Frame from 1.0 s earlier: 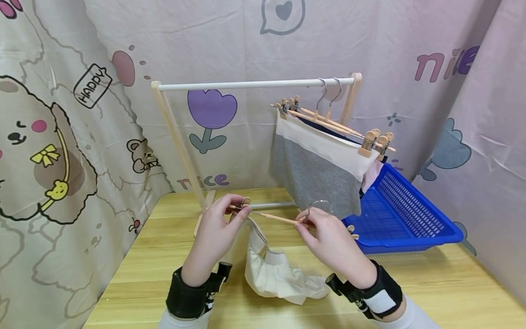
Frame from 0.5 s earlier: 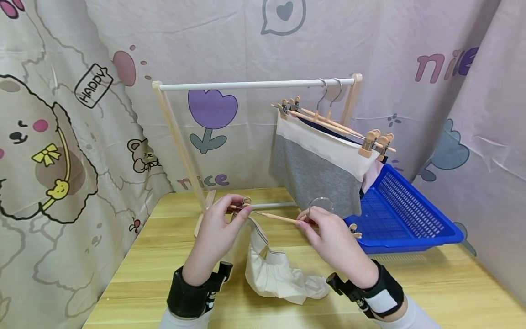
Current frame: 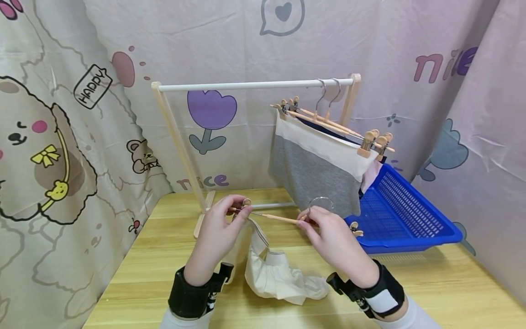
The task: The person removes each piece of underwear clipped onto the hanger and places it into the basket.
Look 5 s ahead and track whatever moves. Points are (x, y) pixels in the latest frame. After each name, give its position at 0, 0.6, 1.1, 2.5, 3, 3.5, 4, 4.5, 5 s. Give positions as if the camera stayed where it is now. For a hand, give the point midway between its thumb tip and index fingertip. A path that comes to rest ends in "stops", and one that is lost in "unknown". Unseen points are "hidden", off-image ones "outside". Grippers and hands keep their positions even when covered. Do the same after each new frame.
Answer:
wooden clip hanger: (298, 222) (298, 221) (299, 220) (306, 217) stops
left hand: (254, 207) (256, 209) (259, 209) (266, 205) (266, 205) (263, 206) (263, 208) (261, 209) (256, 207)
right hand: (302, 226) (305, 225) (307, 225) (313, 220) (313, 220) (313, 220) (312, 220) (311, 218) (308, 217)

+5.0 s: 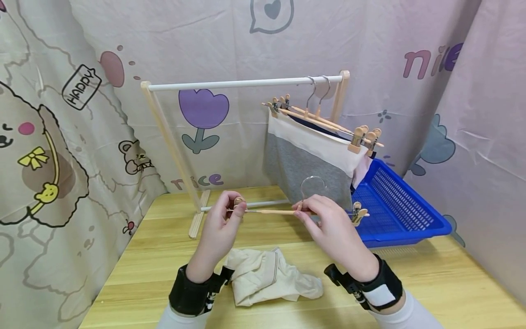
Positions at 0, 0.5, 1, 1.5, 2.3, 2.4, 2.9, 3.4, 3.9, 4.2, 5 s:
cream underwear: (270, 277) (270, 277) (270, 277) (270, 277) (270, 277) (270, 277) (270, 277) (270, 277) (270, 277) (246, 285) (264, 288)
wooden clip hanger: (295, 212) (294, 211) (290, 202) (276, 192) (245, 176) (240, 173) (226, 166) (222, 165) stops
left hand: (248, 206) (244, 204) (236, 200) (218, 194) (184, 188) (179, 188) (166, 188) stops
right hand: (299, 214) (300, 213) (305, 203) (293, 217) (264, 239) (261, 244) (251, 276) (252, 300) (253, 298) (254, 295) (259, 285)

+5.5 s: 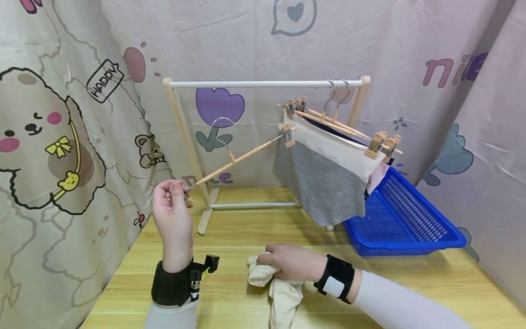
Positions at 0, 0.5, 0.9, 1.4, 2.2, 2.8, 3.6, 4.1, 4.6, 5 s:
cream underwear: (278, 287) (285, 269) (296, 241) (308, 225) (335, 201) (380, 185) (416, 177) (434, 173) (423, 176) (412, 183)
wooden clip hanger: (234, 162) (232, 161) (231, 160) (227, 158) (228, 158) (227, 158) (223, 157) (220, 156) stops
left hand: (178, 182) (176, 182) (174, 182) (172, 183) (171, 184) (170, 183) (168, 182) (165, 182) stops
right hand: (270, 275) (279, 258) (296, 231) (311, 215) (345, 194) (399, 179) unknown

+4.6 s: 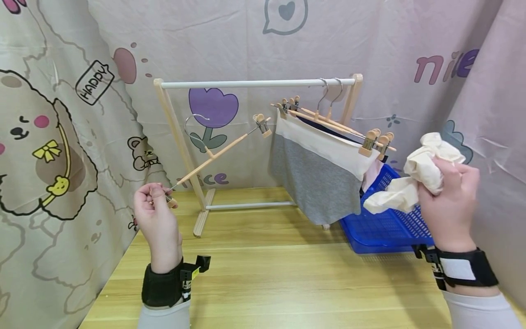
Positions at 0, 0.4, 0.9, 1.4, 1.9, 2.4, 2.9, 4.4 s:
cream underwear: (417, 174) (405, 181) (392, 197) (382, 206) (374, 212) (370, 216) stops
right hand: (438, 170) (424, 178) (408, 193) (396, 200) (385, 210) (381, 217) stops

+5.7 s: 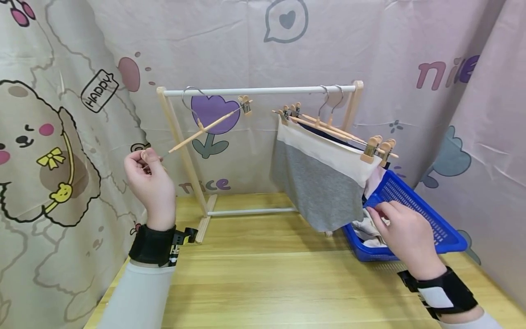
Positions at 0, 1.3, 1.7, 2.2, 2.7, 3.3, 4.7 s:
wooden clip hanger: (203, 130) (190, 119) (188, 118) (189, 121) (190, 126) stops
left hand: (146, 150) (137, 134) (134, 132) (137, 134) (139, 138) (139, 139) (206, 133)
right hand: (378, 214) (360, 231) (360, 232) (358, 234) (357, 235) (357, 235) (358, 229)

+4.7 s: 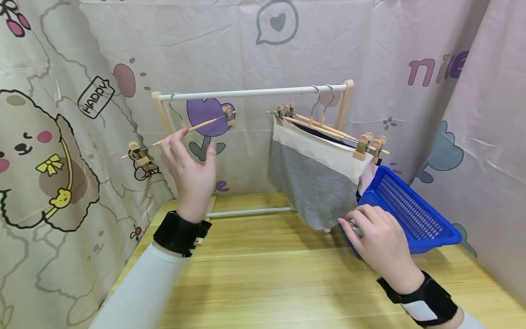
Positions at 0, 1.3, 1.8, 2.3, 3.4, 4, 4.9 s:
wooden clip hanger with grey and white underwear: (316, 170) (316, 170) (316, 170) (316, 170) (316, 170) (300, 160) (304, 157)
left hand: (201, 135) (296, 137) (325, 146) (349, 148) (368, 152) (359, 155) (315, 150)
right hand: (352, 225) (356, 217) (360, 217) (363, 216) (361, 219) (361, 220) (355, 221)

